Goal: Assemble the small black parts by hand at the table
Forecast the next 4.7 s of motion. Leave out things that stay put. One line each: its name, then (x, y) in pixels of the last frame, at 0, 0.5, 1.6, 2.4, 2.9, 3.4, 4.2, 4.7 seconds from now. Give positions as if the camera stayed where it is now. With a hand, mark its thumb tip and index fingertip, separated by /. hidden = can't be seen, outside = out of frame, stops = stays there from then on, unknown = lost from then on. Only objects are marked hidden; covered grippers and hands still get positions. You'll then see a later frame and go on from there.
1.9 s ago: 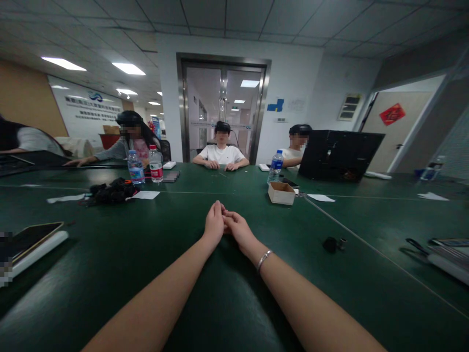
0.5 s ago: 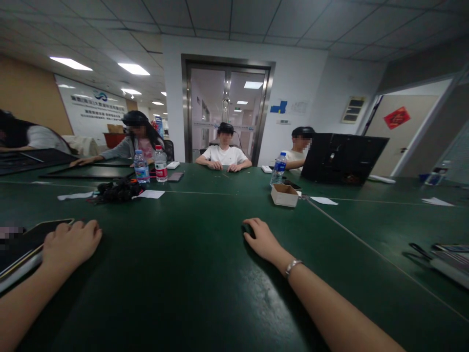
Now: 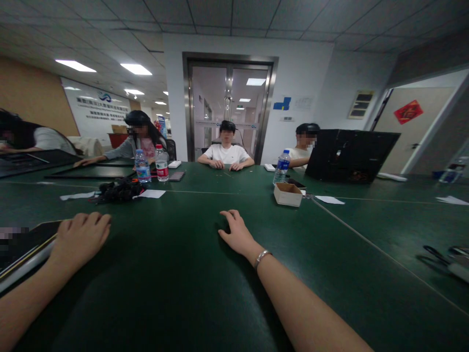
small black part with metal tip: (241, 230) (234, 229) (238, 221) (237, 217) stops
left hand: (108, 226)/(108, 225) (219, 216)/(223, 209) (235, 221)/(233, 216) (235, 220)/(232, 215) (235, 220)/(232, 215) (233, 217)/(231, 213) stops
right hand: (220, 232)/(220, 214) (228, 240)/(229, 227) (237, 211)/(236, 218) (239, 221)/(234, 210) (238, 220)/(234, 209) (235, 217)/(236, 207) (233, 220)/(234, 213) (234, 212)/(234, 219)

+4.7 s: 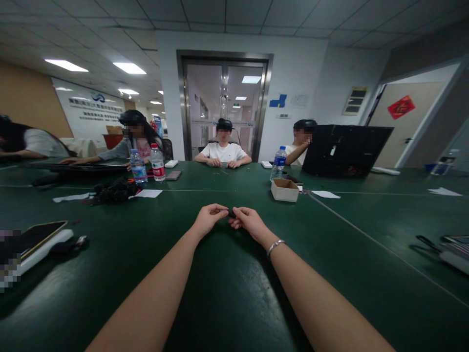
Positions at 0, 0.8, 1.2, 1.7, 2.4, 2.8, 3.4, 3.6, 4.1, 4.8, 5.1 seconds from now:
left hand: (230, 214)/(228, 210) (225, 206)/(220, 224) (226, 207)/(225, 208) (223, 206)/(222, 214) (222, 206)/(222, 217) (224, 210)/(223, 214) (222, 206)/(222, 216) (224, 209)/(223, 211) (226, 209)/(224, 216) (226, 209)/(224, 220) (226, 208)/(223, 222)
right hand: (232, 209)/(232, 215) (229, 222)/(230, 212) stops

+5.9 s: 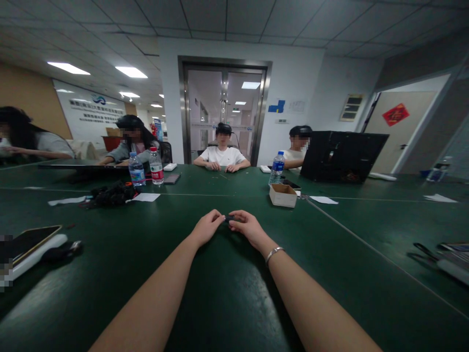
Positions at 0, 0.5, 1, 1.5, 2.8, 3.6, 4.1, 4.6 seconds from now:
small black part with metal tip: (229, 219) (227, 221) (228, 219) (228, 220) (230, 225) (281, 224) (316, 233) (318, 233)
left hand: (225, 215)/(223, 222) (223, 212)/(221, 227) (222, 212)/(222, 223) (224, 214)/(223, 222) (225, 215)/(222, 228) (174, 224)/(169, 219) unknown
right hand: (229, 223)/(230, 215) (228, 225)/(229, 216) (229, 224)/(230, 215) (229, 224)/(230, 216) (224, 228)/(226, 223) (276, 214)/(285, 218) (316, 217)/(311, 226) (318, 217)/(314, 224)

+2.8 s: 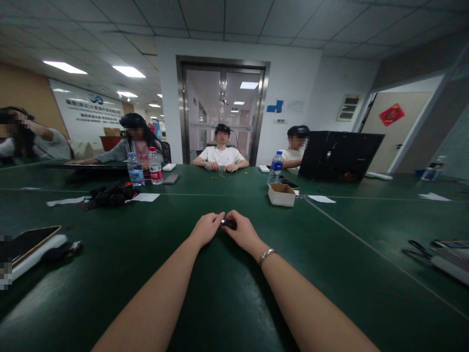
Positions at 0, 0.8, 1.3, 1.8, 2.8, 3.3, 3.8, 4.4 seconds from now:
small black part with metal tip: (229, 224) (280, 223) (314, 231) (316, 231) (318, 241) (317, 239) (317, 240) hidden
left hand: (224, 214)/(222, 227) (174, 224)/(169, 218) unknown
right hand: (224, 228)/(226, 222) (275, 213)/(284, 217) (314, 216)/(309, 224) (316, 216)/(312, 222) (321, 220)/(318, 225) (317, 228)/(318, 233) (318, 229)/(319, 232) (301, 221)/(297, 218)

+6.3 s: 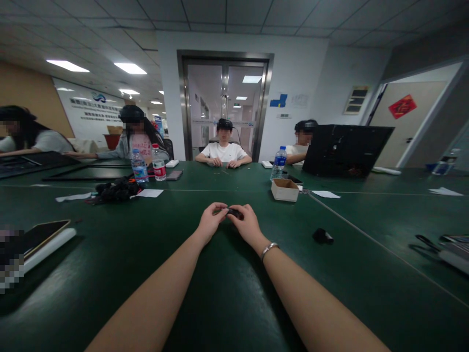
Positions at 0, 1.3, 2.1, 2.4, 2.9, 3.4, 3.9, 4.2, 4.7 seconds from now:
left hand: (229, 209)/(226, 208) (223, 207)/(222, 216) (227, 210)/(224, 208) (228, 212)/(225, 210) (223, 204)/(222, 211) (224, 207)/(224, 216) (227, 213)/(225, 211) (225, 209)/(222, 218) (224, 208)/(223, 217)

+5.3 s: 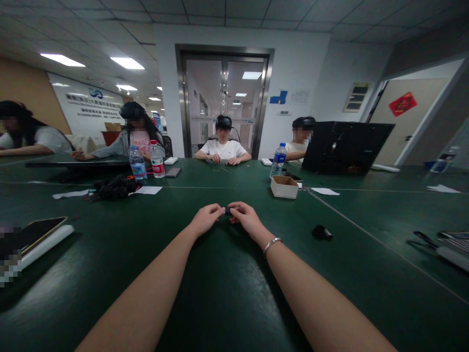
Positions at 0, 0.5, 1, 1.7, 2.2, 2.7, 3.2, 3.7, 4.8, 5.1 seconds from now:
left hand: (223, 206)/(221, 218) (224, 206)/(221, 218) (223, 206)/(222, 218) (221, 204)/(220, 220) (223, 206)/(222, 218) (223, 206)/(222, 219) (225, 210)/(221, 217) (220, 203)/(218, 221) (223, 206)/(225, 206) (223, 206)/(220, 211)

